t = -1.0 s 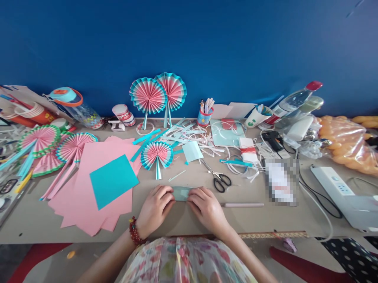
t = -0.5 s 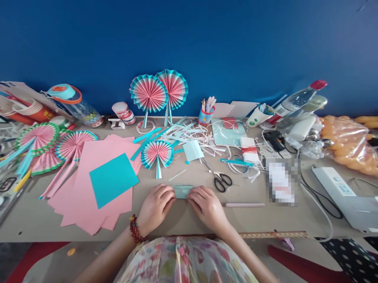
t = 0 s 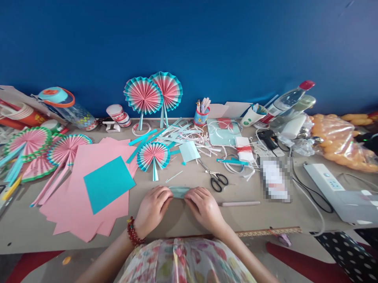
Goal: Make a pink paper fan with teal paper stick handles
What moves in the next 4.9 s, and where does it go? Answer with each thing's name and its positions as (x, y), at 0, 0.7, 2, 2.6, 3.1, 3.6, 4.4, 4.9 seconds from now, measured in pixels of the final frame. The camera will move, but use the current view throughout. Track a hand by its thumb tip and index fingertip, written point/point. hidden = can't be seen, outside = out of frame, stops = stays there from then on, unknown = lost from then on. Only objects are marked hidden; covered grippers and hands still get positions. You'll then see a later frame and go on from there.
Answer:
left hand: (171, 197)/(173, 199) (171, 194)/(175, 192) (171, 205)/(170, 207) (168, 205)/(170, 207) (166, 209)/(170, 209) (159, 210)/(160, 211) (162, 204)/(161, 209) (163, 173)/(167, 170)
right hand: (187, 198)/(185, 200) (184, 195)/(182, 193) (187, 203)/(186, 204) stops

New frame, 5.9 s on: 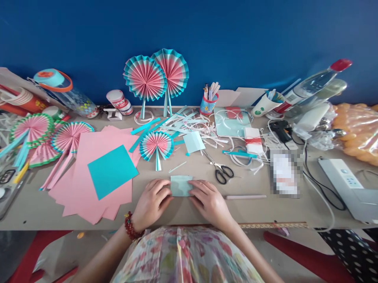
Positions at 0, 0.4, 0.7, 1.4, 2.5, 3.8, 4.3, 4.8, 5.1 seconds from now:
left hand: (171, 195)/(171, 196) (169, 194)/(174, 194) (171, 194)/(172, 195) (171, 191)/(172, 192) (172, 192)/(175, 192) (174, 183)/(171, 182) (177, 184)/(174, 184) (179, 185)/(175, 186) (179, 186)/(176, 182)
right hand: (192, 196)/(189, 195) (193, 195)/(188, 195) (191, 196)/(189, 196) (192, 191)/(189, 193) (192, 192)/(188, 193) (192, 195)/(190, 188) (190, 191)/(186, 190) (190, 185)/(191, 184) (191, 184)/(193, 177)

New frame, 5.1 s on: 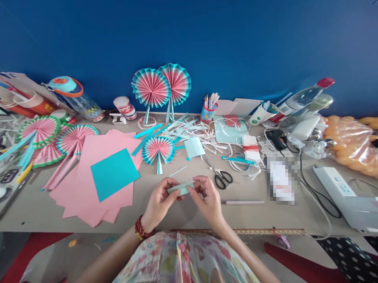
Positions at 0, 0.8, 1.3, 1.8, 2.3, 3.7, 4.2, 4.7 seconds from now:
small light teal paper square: (181, 189) (182, 183) (183, 186) (183, 188) (183, 189) (179, 192) (174, 189) (169, 177)
left hand: (181, 189)/(178, 186) (182, 189)/(184, 191) (183, 188)/(184, 196) (171, 183)/(174, 187) (174, 185)/(176, 192) (173, 188)/(173, 186) (160, 184)/(161, 178) (153, 180)/(161, 172)
right hand: (191, 187)/(193, 181) (192, 187)/(191, 180) (191, 190)/(190, 182) (190, 191)/(189, 184) (193, 188)/(192, 188) (187, 195)/(183, 190) (180, 192)/(176, 184) (174, 180)/(172, 173)

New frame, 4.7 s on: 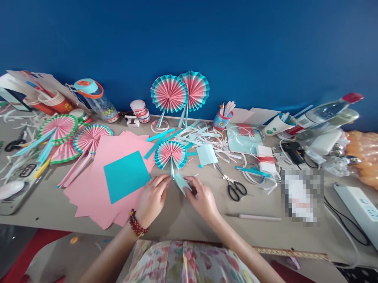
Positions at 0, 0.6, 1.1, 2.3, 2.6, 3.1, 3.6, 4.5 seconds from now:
small light teal paper square: (182, 184) (182, 185) (181, 183) (183, 186) (184, 185) (189, 189) (194, 190) (196, 196)
left hand: (166, 186)/(174, 179) (173, 171)/(172, 175) (172, 172)/(173, 175) (177, 176)/(176, 178) (177, 176)/(177, 178) (183, 185)/(182, 185) (187, 190)/(186, 192) (189, 201)/(191, 200)
right hand: (187, 188)/(185, 180) (188, 189)/(186, 181) (188, 188)/(185, 180) (189, 191)/(186, 182) (189, 190)/(187, 182) (194, 192)/(192, 184) (201, 194)/(197, 185) (205, 203)/(204, 204)

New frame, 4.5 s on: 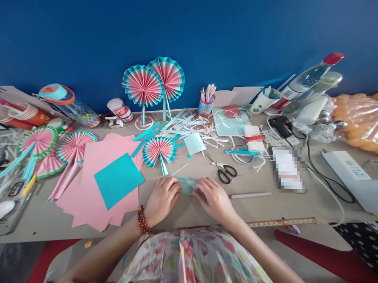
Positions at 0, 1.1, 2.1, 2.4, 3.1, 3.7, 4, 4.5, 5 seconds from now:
left hand: (179, 191)/(181, 191) (176, 193)/(176, 196) (176, 191)/(174, 193) (176, 191)/(173, 194) (174, 193)/(178, 191) (177, 200)/(183, 198) (179, 203)/(188, 195) (170, 203)/(177, 194) (176, 196)/(176, 194)
right hand: (195, 191)/(194, 192) (190, 195)/(190, 198) (192, 193)/(194, 196) (191, 193)/(194, 195) (192, 192)/(195, 195) (193, 193)/(195, 195) (196, 197)/(189, 196) (203, 204)/(193, 198) (195, 193)/(195, 195)

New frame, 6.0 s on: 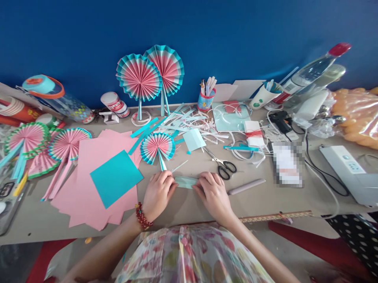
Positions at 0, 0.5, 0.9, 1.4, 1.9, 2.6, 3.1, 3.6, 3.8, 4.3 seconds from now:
left hand: (176, 183)/(174, 186) (172, 191)/(175, 192) (176, 192)/(179, 192) (176, 195)/(178, 196) (175, 189)/(176, 192) (175, 188)/(176, 191) (171, 189)/(181, 188) (177, 200)/(187, 191) (191, 218)/(192, 193) (181, 227)/(187, 198)
right hand: (196, 184)/(198, 188) (196, 192)/(191, 192) (194, 192)/(191, 194) (194, 192)/(192, 196) (194, 190)/(195, 192) (194, 188)/(197, 190) (194, 187)/(195, 189) stops

